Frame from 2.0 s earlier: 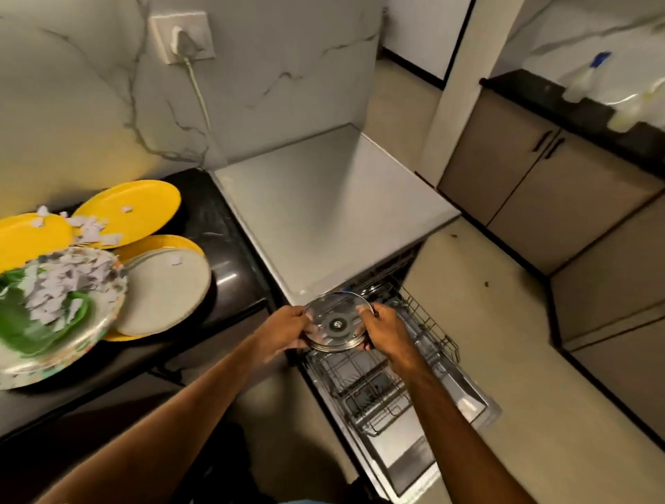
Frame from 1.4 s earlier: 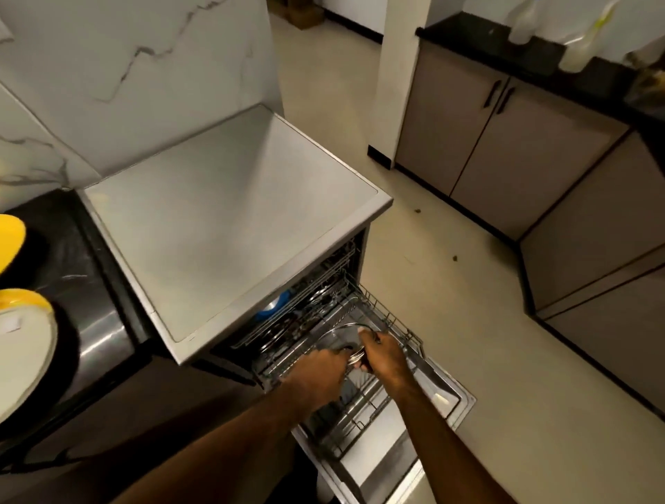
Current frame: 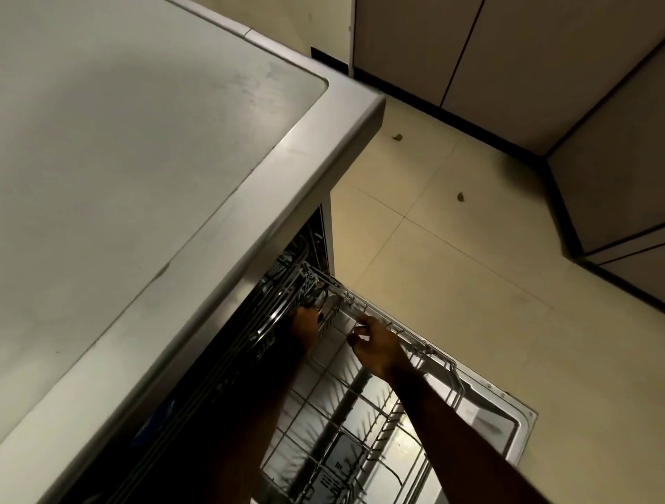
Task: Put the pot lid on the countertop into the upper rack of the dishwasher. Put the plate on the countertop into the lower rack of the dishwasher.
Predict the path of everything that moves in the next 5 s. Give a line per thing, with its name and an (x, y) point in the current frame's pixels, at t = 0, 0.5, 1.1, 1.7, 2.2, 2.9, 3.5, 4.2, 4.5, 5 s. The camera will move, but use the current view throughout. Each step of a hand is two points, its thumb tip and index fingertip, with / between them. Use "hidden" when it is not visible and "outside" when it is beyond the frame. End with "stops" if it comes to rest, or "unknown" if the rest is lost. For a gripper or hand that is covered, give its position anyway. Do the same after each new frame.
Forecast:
glass pot lid: (314, 299) (316, 311) outside hidden hidden hidden hidden hidden hidden hidden
left hand: (312, 309)/(309, 310) (326, 334)/(325, 311) outside unknown
right hand: (352, 338)/(357, 321) (360, 355)/(369, 324) outside unknown

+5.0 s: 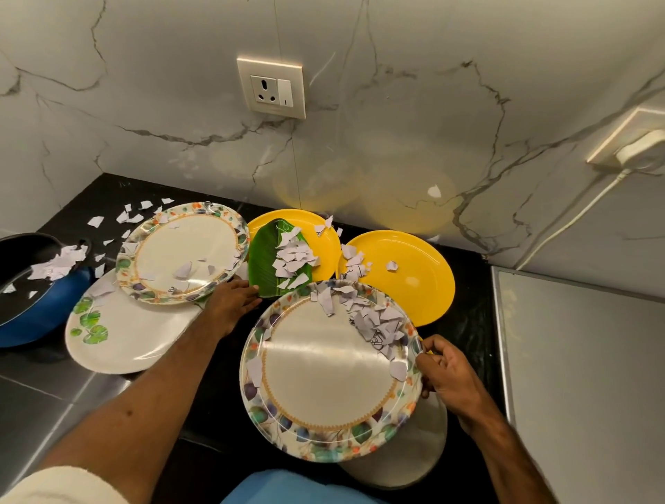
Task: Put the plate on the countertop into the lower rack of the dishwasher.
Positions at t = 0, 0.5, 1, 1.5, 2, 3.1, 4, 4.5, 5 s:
white plate with colorful floral rim: (330, 370) (329, 319) (295, 294) (310, 303) (261, 284) (269, 295) (326, 493) outside outside
left hand: (254, 293)/(257, 286) (218, 258)/(255, 273) (202, 267)/(244, 268) (204, 274)/(245, 271) (193, 275)/(220, 285) (177, 283)/(202, 286) (258, 394)/(271, 379) outside outside
right hand: (412, 358)/(416, 360) (415, 328)/(412, 329) (362, 304)/(373, 278) (223, 298)/(240, 255) (300, 277)/(321, 252) (363, 284)/(358, 280) outside/(467, 503) outside outside

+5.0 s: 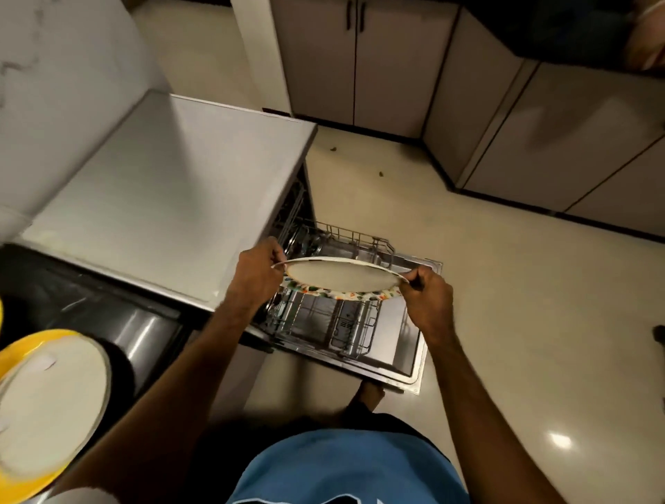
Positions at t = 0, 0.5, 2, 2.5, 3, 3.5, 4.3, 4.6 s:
white plate with colorful floral rim: (342, 277) (361, 229) (365, 222) (364, 229) (365, 226) (359, 227) stops
left hand: (281, 268)/(283, 263) (312, 206)/(321, 197) (335, 214)/(341, 207) (339, 215)/(340, 212) (341, 226)/(341, 205) (356, 224)/(357, 200) (315, 210)/(295, 176) (256, 244)/(221, 214)
right hand: (401, 284)/(402, 284) (412, 238)/(409, 233) (395, 223)/(391, 215) (391, 226)/(386, 221) (384, 232)/(391, 218) (377, 219)/(389, 204) (346, 186)/(352, 161) (277, 204)/(278, 170)

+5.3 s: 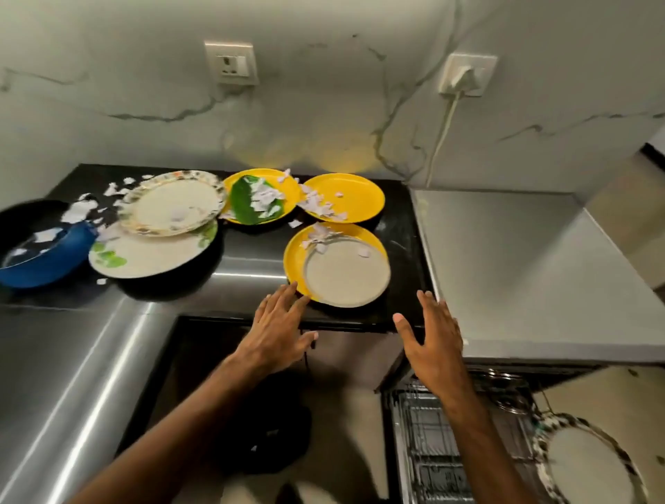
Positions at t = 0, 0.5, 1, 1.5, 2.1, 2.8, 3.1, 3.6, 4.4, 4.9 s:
white plate with colorful floral rim: (171, 203) (171, 203) (171, 203) (179, 197) (177, 194) (205, 202) (241, 198) (259, 206) (225, 189) (230, 198)
left hand: (318, 332)/(310, 288) (250, 301)/(237, 274) (211, 234)/(199, 237) (184, 219)/(184, 224) (178, 211)/(173, 212) (189, 220)/(183, 218) (211, 220)/(208, 218) (227, 225)/(224, 224) (209, 214)/(203, 217) (191, 212)/(188, 216)
right hand: (400, 318)/(420, 291) (296, 275)/(311, 251) (251, 254)/(254, 233) (264, 266)/(257, 237) (265, 263)/(255, 234) (265, 217)/(261, 217) (227, 198)/(210, 206) (218, 178)/(225, 170) (229, 201)/(238, 191) (264, 181)/(279, 174)

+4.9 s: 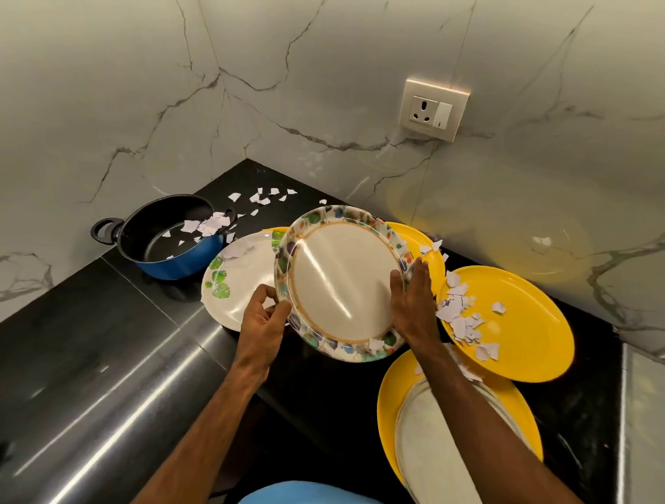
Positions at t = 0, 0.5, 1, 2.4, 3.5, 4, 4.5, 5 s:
white plate with colorful floral rim: (346, 283) (359, 312) (396, 462) hidden outside outside outside outside
left hand: (292, 299)/(287, 302) (273, 291)/(278, 292) (310, 364)/(316, 371) unknown
right hand: (397, 271)/(420, 260) (450, 311)/(454, 305) outside unknown

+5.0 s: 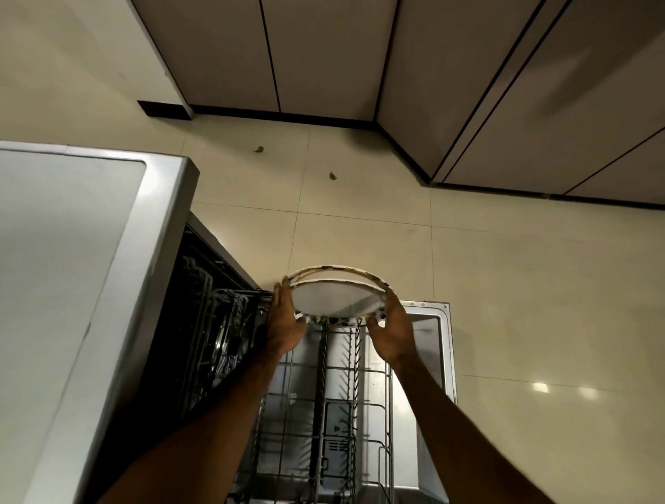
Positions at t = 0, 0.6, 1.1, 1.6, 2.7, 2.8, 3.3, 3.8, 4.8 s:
left hand: (305, 322)/(283, 277) (335, 354)/(322, 298) outside/(252, 437) unknown
right hand: (370, 322)/(380, 286) (376, 353)/(390, 308) (411, 502)/(417, 390) outside unknown

